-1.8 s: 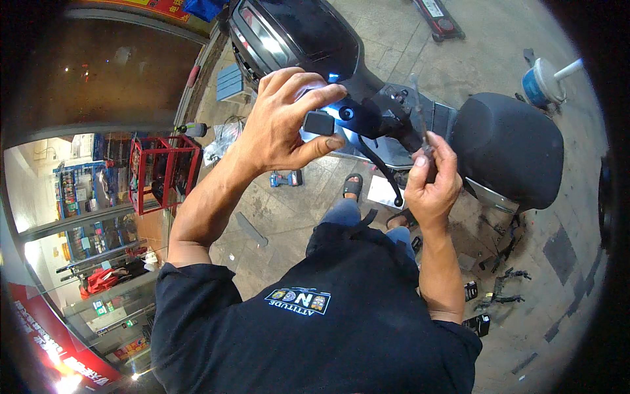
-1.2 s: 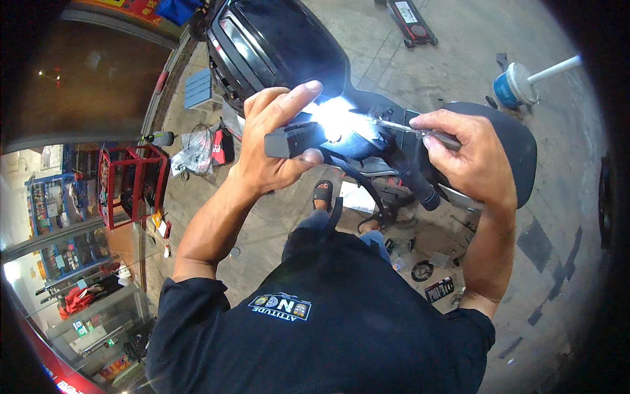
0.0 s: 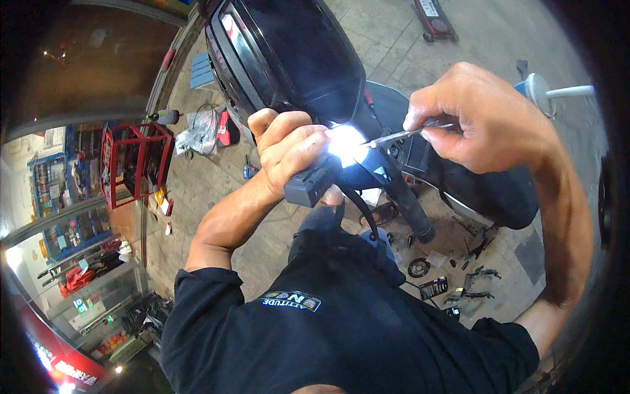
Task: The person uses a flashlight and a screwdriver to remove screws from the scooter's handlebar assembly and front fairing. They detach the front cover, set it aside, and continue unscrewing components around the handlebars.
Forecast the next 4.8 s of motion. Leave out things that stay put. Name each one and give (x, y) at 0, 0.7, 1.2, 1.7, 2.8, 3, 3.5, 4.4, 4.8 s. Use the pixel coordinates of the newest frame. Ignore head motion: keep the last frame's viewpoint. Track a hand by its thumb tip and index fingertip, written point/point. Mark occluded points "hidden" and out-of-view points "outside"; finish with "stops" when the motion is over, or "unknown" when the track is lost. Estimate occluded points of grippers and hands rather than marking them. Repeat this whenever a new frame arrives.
black rectangular flashlight: (313, 180) (294, 180) (311, 226) (283, 265) (356, 168) (356, 173) (349, 180) (339, 187) (348, 186)
slim metal pry tool: (408, 134) (493, 170) (394, 253) hidden (350, 166) (350, 166) (350, 166) hidden hidden
left hand: (349, 190)/(328, 138) (325, 199)/(318, 142) (305, 208)/(315, 212) (283, 242)/(295, 254) (342, 172)/(352, 170) (311, 138)/(305, 147) (290, 93)/(219, 97) (287, 94)/(215, 101) (283, 93)/(209, 103)
right hand: (437, 130)/(424, 126) (490, 194)/(490, 173) (389, 267)/(391, 268) (343, 310)/(345, 313) (359, 164)/(354, 147) (351, 175)/(353, 163) (349, 181)/(346, 166) (343, 191)/(333, 172) (352, 192)/(342, 171)

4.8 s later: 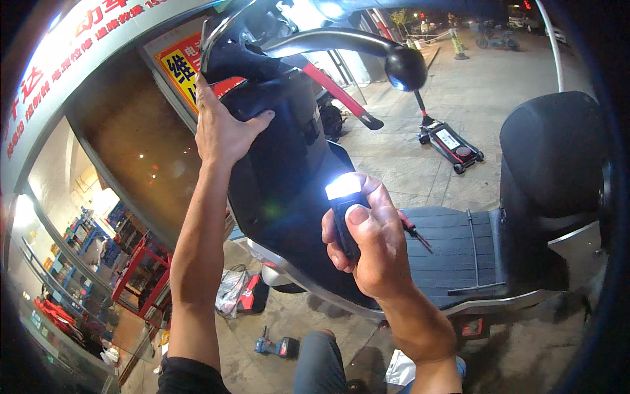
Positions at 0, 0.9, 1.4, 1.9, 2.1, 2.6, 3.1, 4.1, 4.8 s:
black rectangular flashlight: (349, 215) (307, 118) (307, 125) (303, 133) (289, 133) (286, 124) (294, 135) (316, 171) (314, 190)
right hand: (352, 202)/(335, 187) (291, 121)/(308, 89) (286, 131)/(302, 97) (287, 147)/(297, 113) (279, 154)/(281, 122) (269, 155)/(253, 126) (277, 158)/(277, 129) (306, 200)/(319, 168) (300, 222)/(315, 197)

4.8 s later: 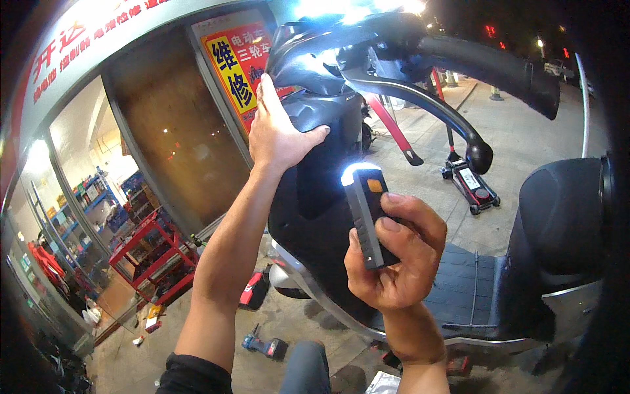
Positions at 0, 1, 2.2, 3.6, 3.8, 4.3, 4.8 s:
black rectangular flashlight: (371, 217) (355, 210) (326, 193) (386, 236) (371, 243) (294, 185) (233, 46)
left hand: (320, 128)/(259, 79) (325, 133)/(265, 82) (319, 127)/(286, 100) (315, 140)/(274, 99) (316, 140)/(275, 101) (322, 149)/(285, 104) (331, 172)/(296, 124)
right hand: (349, 240)/(376, 225) (350, 235)/(366, 203) (333, 217)/(320, 193) (376, 253)/(390, 239) (363, 262)/(377, 251) (298, 212)/(282, 176) (232, 70)/(221, 39)

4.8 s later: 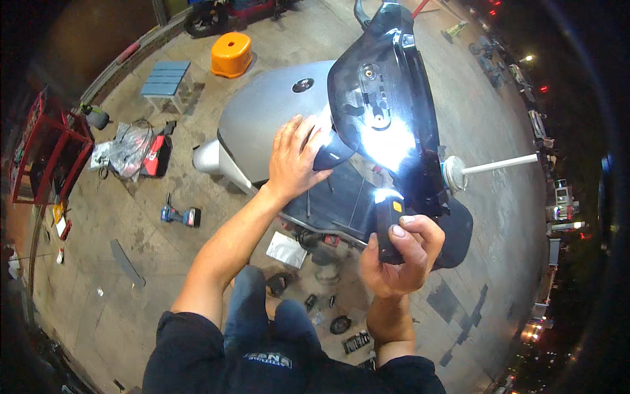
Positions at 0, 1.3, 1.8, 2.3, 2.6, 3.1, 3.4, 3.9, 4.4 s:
black rectangular flashlight: (390, 226) (369, 167) (366, 173) (373, 174) (377, 170) (371, 148) (394, 140) (420, 182) (437, 288)
left hand: (327, 168)/(324, 129) (343, 153)/(321, 104) (381, 120)/(344, 91) (380, 122)/(345, 88) (384, 125)/(349, 87) (388, 125)/(354, 90) (386, 124)/(352, 90) (374, 120)/(353, 91) (353, 101)/(341, 80)
right hand: (372, 233)/(393, 229) (348, 196)/(358, 149) (347, 197)/(364, 150) (350, 196)/(373, 151) (349, 193)/(374, 150) (344, 177)/(376, 133) (358, 172)/(407, 124) (380, 203)/(439, 183) (417, 292)/(452, 291)

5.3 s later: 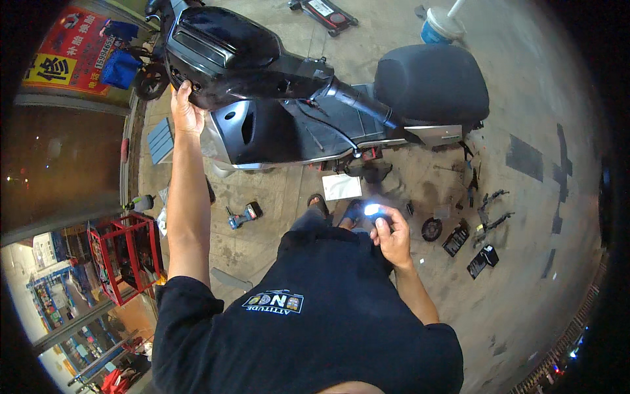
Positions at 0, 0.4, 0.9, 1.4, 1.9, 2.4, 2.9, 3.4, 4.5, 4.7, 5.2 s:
black rectangular flashlight: (377, 215) (366, 203) (351, 212) (366, 219) (405, 188) (434, 100) (441, 87) (440, 70) (447, 73) stops
black scooter handlebar assembly: (226, 54) (230, 54) (230, 53) (228, 52) (217, 59) (198, 74) (200, 71) (213, 70) (223, 56) stops
left hand: (186, 83)/(190, 74) (192, 80)/(194, 72) (195, 76)/(193, 68) (192, 78)/(193, 70) (176, 94)/(187, 83) (159, 111)/(171, 99) (161, 111)/(174, 96) (168, 105)/(181, 98) (270, 72)/(265, 75) (270, 72)/(268, 76) (273, 76)/(261, 75)
right hand: (375, 220)/(375, 209) (362, 210)/(368, 195) (345, 215)/(347, 201) (362, 218)/(360, 211) (402, 185)/(402, 177) (432, 102)/(428, 96) (438, 87)/(438, 80) (432, 74)/(438, 57) (297, 116)/(287, 77) (293, 108)/(283, 75) (288, 97)/(284, 79)

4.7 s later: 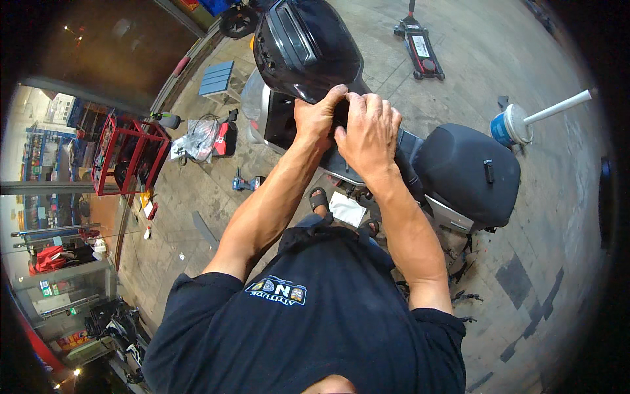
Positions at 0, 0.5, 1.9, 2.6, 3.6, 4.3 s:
clear-handled screwdriver: hidden hidden hidden hidden (439, 174) (425, 94)
left hand: (341, 85)/(338, 87) (342, 89)/(332, 82) (306, 137)/(330, 104) (304, 126)/(316, 96) (328, 121)/(343, 100) (335, 118)/(340, 107)
right hand: (343, 126)/(350, 95) (343, 115)/(349, 98) (384, 178)/(390, 153) (367, 203)/(367, 204) (429, 176)/(438, 164) (419, 91)/(428, 78)

